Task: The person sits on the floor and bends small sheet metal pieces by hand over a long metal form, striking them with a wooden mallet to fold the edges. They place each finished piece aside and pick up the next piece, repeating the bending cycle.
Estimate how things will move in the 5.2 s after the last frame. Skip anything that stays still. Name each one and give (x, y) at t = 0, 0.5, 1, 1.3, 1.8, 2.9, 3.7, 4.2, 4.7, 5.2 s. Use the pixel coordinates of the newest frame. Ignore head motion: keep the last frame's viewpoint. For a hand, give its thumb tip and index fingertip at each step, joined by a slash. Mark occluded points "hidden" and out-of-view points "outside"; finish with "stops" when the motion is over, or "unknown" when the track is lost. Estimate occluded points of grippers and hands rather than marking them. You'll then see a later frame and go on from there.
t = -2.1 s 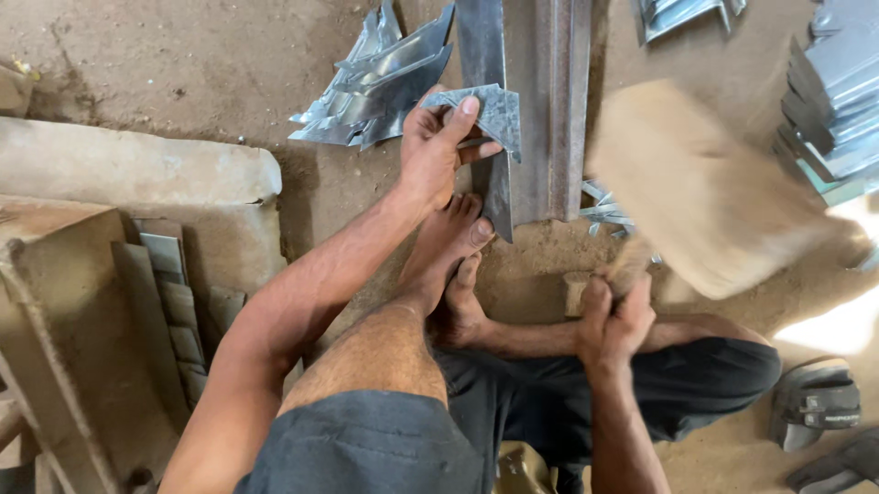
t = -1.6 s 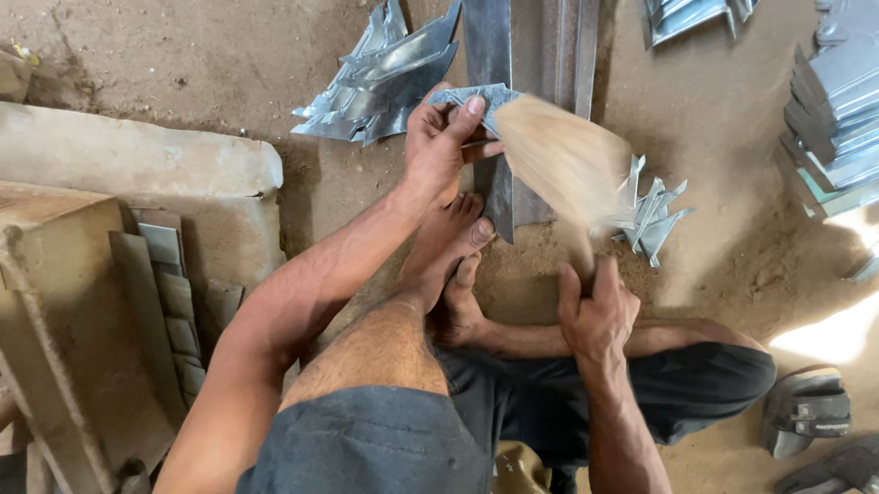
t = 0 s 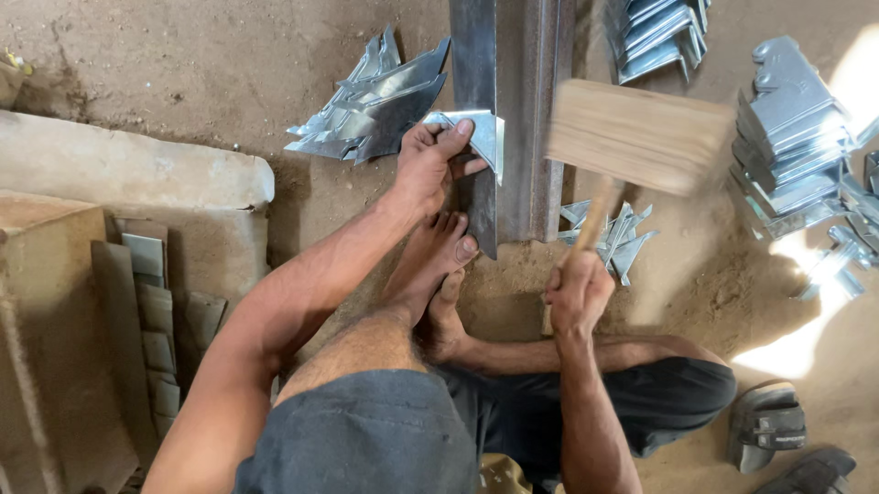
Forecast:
wooden mallet: (632, 151) (799, 330) (664, 160) (679, 144) (668, 191) (638, 177) (705, 264) (562, 207) (606, 194) (723, 243)
small triangular sheet metal piece: (482, 137) (490, 133) (487, 130) (485, 127) (578, 136) (554, 150) hidden hidden hidden hidden
left hand: (468, 126)/(469, 128) (490, 143)/(463, 106) (492, 145)/(466, 107) (495, 146)/(465, 108) (539, 147)/(557, 122) (513, 190)/(518, 178) (549, 189)/(568, 169) (413, 112)/(413, 92) (478, 174)/(483, 145) (481, 174)/(484, 150)
right hand: (588, 254)/(557, 273) (704, 356)/(636, 313) (620, 261)/(564, 267) (622, 242)/(571, 251) (591, 258)/(591, 253) (597, 261)/(594, 248) (602, 318)/(602, 300) (532, 293)/(548, 276) (561, 288)/(559, 300) (610, 323)/(597, 296)

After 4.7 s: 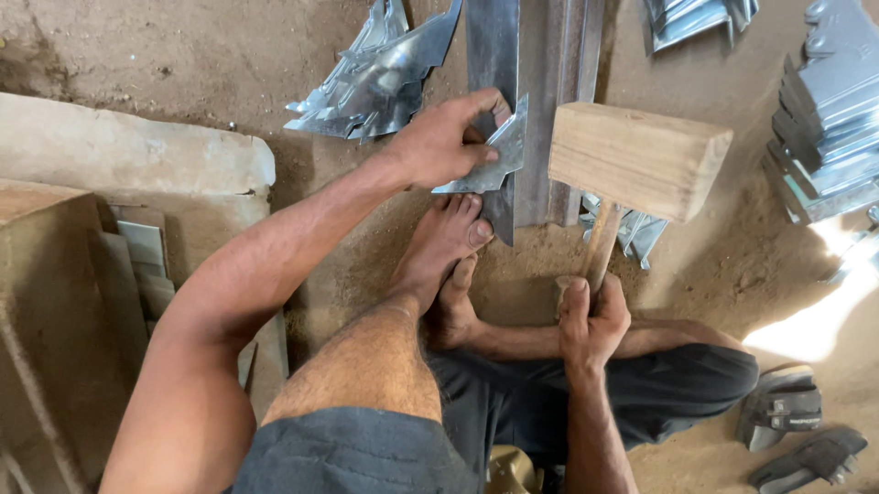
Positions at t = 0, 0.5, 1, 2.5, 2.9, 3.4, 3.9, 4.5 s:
wooden mallet: (632, 176) (769, 235) (738, 189) (603, 171) (655, 134) (704, 149) (697, 202) (749, 175)
small triangular sheet metal piece: (497, 154) (501, 154) (503, 152) (501, 147) (506, 133) (503, 131) (600, 137) (568, 108)
left hand: (493, 155)/(498, 123) (496, 154)/(499, 128) (494, 154)/(499, 130) (496, 149)/(494, 125) (492, 149)/(484, 133) (495, 137)/(473, 134) (572, 127)/(573, 119) (559, 81)/(567, 62)
right hand: (579, 277)/(576, 288) (636, 319)/(621, 289) (633, 295)/(621, 287) (571, 258)/(572, 262) (604, 246)/(581, 265) (620, 245)/(578, 256) (618, 285)/(630, 276) (641, 269)/(656, 238)

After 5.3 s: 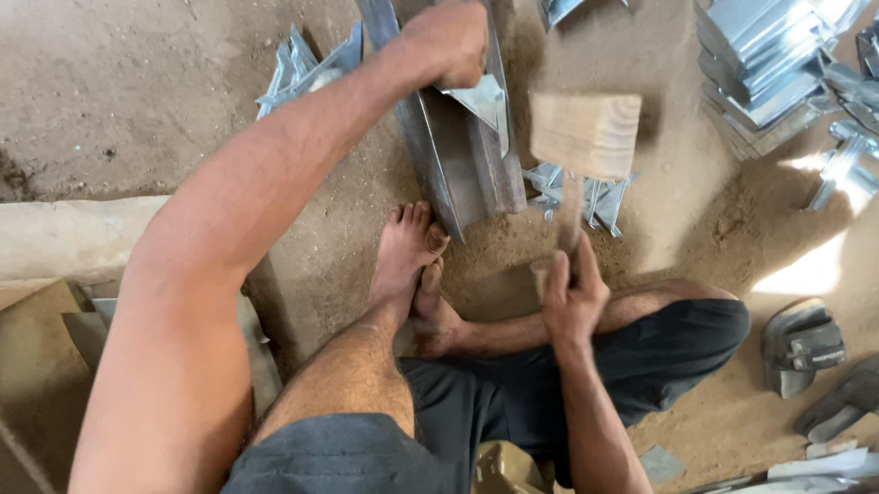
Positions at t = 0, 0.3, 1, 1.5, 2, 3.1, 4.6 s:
wooden mallet: (582, 148) (560, 173) (570, 177) (548, 149) (541, 161) (742, 206) (762, 284)
small triangular sheet metal piece: (485, 104) (526, 224) (420, 122) stops
left hand: (467, 69)/(473, 69) (490, 267)/(501, 254) (399, 121)/(398, 128) (394, 119)/(400, 121) (395, 117)/(400, 117) (397, 116)/(404, 117) (418, 125)/(393, 104)
right hand: (560, 251)/(578, 226) (531, 281)/(541, 253) (558, 253)/(572, 246) (532, 257)/(551, 266) (529, 250)/(548, 256) (559, 248)/(540, 267) (656, 308)/(621, 269)

